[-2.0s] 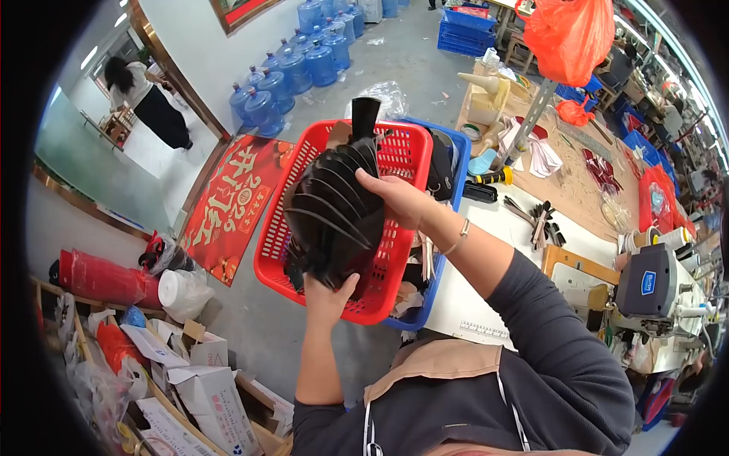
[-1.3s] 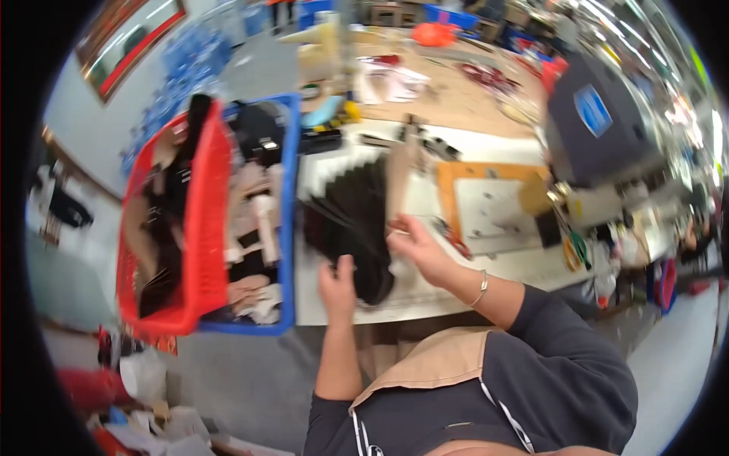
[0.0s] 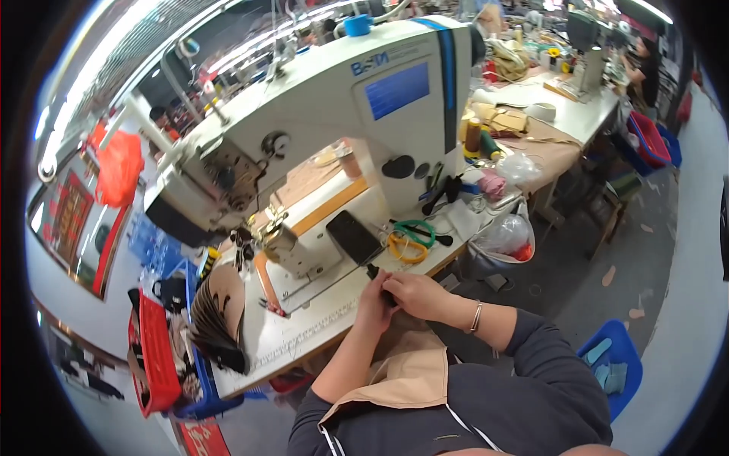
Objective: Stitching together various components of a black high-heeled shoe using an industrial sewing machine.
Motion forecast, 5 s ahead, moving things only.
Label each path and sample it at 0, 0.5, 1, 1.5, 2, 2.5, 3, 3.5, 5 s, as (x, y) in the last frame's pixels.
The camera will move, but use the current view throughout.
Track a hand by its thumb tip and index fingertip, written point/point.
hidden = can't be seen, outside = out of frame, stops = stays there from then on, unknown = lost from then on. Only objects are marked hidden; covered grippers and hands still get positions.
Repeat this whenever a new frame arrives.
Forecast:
small bundle of black and tan strips: (380, 284) (360, 259) (334, 256) (338, 289) stops
red-handled thread snips: (273, 307) (273, 307) (273, 307) (273, 303) (274, 304) (313, 292) (371, 348) hidden (465, 350)
white thread spool with yellow core: hidden hidden hidden hidden hidden (241, 115) (197, 129) (301, 210) hidden
left hand: (379, 270)/(394, 275) (348, 244)/(356, 251) (341, 256)/(339, 260) (292, 301)/(284, 297) (273, 322)/(272, 318) (209, 155)/(215, 148) (200, 123)/(207, 116) (302, 207)/(318, 199) (315, 246)/(322, 249)
right hand: (391, 301)/(392, 291) (377, 288)/(376, 283) (410, 231)/(408, 225) (438, 246)/(437, 243) (300, 319)/(300, 312) (308, 295)/(309, 302) (379, 329)/(373, 347) (342, 222)/(349, 234) (470, 343)/(471, 348)

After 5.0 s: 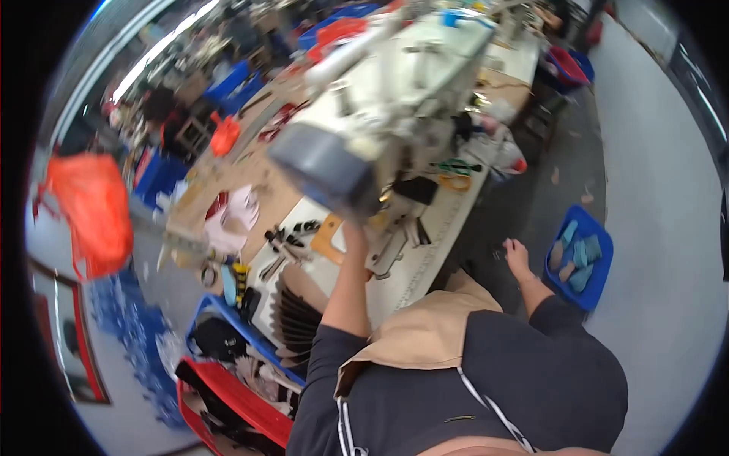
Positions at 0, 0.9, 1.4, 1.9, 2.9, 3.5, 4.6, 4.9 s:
red-handled thread snips: (507, 245) hidden hidden hidden (359, 286) (446, 234) (298, 289) (288, 287)
black thread spool with yellow core: (240, 280) (240, 280) (238, 284) (259, 272) (275, 341) (280, 319) (252, 314) (253, 312)
left hand: (359, 214)/(363, 215) (254, 265)/(254, 262) (252, 292)/(242, 288) (251, 268)/(270, 257) (290, 340)/(268, 329) (283, 324)/(276, 317) (268, 323)/(251, 325) (269, 325)/(263, 324)
right hand: (508, 239)/(506, 244) (500, 237)/(501, 244) (514, 288)/(515, 294) (366, 276)/(351, 268) (346, 287)/(350, 296) (432, 228)/(434, 240) (303, 296)/(307, 271) (292, 294)/(292, 271)

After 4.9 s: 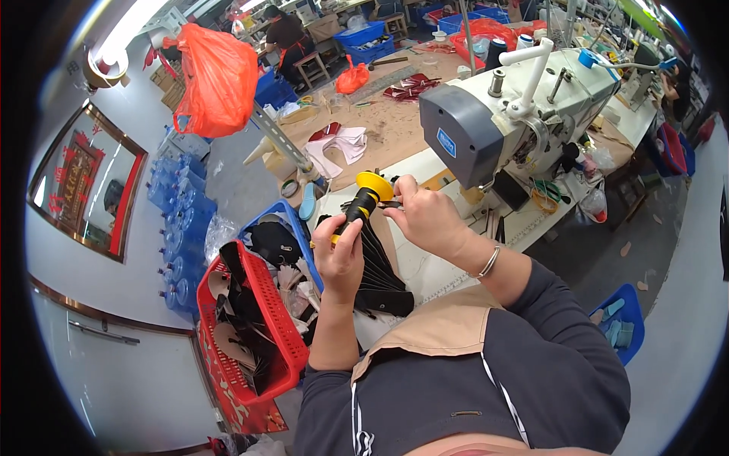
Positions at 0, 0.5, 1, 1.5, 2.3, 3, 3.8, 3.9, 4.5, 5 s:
red-handled thread snips: (392, 204) (405, 198) (418, 193) (451, 254) (547, 289) (464, 147) (422, 61) (424, 61) (437, 60) (465, 126)
black thread spool with yellow core: (360, 205) (369, 203) (364, 207) (341, 122) (463, 61) stops
left hand: (355, 231)/(357, 222) (365, 228)/(368, 219) (367, 224)/(347, 207) (333, 134)/(331, 137) (455, 36)/(448, 56) (357, 95)/(361, 110) (394, 67)/(403, 77) (374, 61)/(388, 72) (414, 64)/(402, 50) (327, 141)/(324, 134)
right hand: (390, 213)/(402, 193) (392, 205)/(403, 189) (398, 198)/(394, 190) (437, 257)/(439, 267) (536, 285)/(534, 288) (446, 145)/(429, 129) (408, 63)/(415, 60) (409, 68)/(412, 63) (425, 68)/(432, 61) (418, 63)/(430, 65)

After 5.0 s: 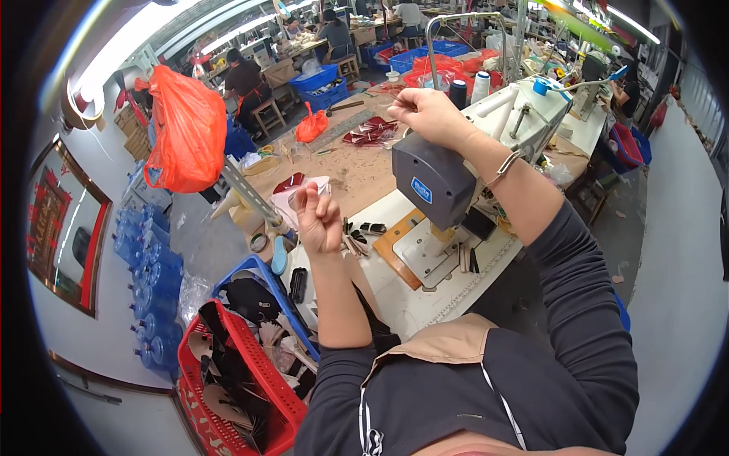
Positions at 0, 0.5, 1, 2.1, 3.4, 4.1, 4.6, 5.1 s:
red-handled thread snips: (435, 171) (461, 237) (479, 294) (494, 272) hidden (512, 296) (494, 277) (475, 257)
left hand: (303, 196)/(299, 189) (298, 214)/(291, 207) (392, 280)/(382, 275) (429, 219)/(421, 216) (456, 241)/(456, 228) (470, 267)/(477, 258) (466, 258)/(469, 257) (437, 226)/(438, 224)
right hand: (388, 113)/(399, 114) (370, 186)/(382, 168) (487, 312)/(459, 295) (494, 268)/(493, 266) (508, 311)/(506, 308) (506, 305)/(505, 306) (497, 256)/(492, 245) (477, 261)/(473, 255)

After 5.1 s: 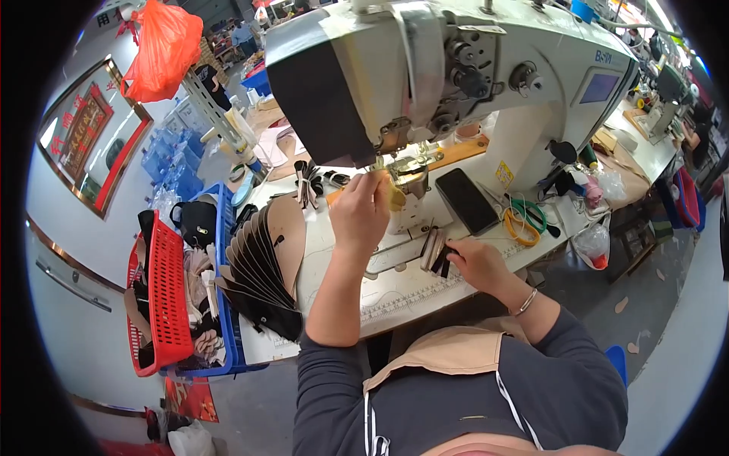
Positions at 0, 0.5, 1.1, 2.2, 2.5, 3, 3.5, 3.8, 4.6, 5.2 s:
stack of black shoe uppers with tan backing: (264, 268) (264, 268) (264, 268) (264, 268) (264, 268) (264, 268) (259, 272) (249, 259) stops
red-handled thread snips: (452, 252) (457, 256) (457, 257) (418, 175) (475, 218) (465, 244) (483, 243) stops
left hand: (382, 180)/(383, 177) (390, 178)/(390, 177) (393, 178)/(391, 176) (397, 177)/(394, 171) (371, 219)/(357, 198) (386, 343)/(385, 331) (305, 326)/(268, 317) (397, 331)/(396, 306) (338, 396)/(335, 398) unknown
right hand: (451, 258)/(449, 247) (457, 264)/(455, 250) (457, 265)/(455, 250) (408, 176)/(406, 161) (462, 213)/(456, 211) (464, 248)/(464, 237) (269, 308)/(261, 281) (330, 282)/(315, 267) (472, 282)/(471, 279) (609, 97)/(616, 79)

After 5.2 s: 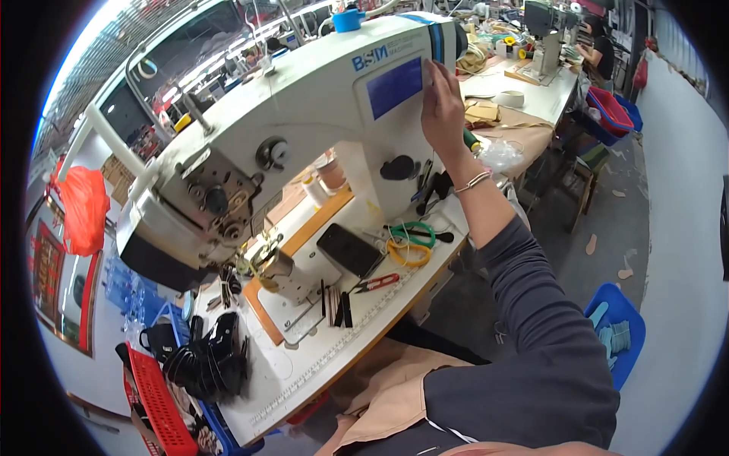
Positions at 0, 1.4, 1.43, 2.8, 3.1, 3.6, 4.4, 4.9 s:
right hand: (432, 87)/(429, 64) (393, 121)/(379, 104) (394, 120)/(381, 104) (425, 109)/(417, 93) (430, 106)/(424, 89) (430, 108)/(420, 91) (430, 109)/(420, 92) (438, 106)/(429, 88)

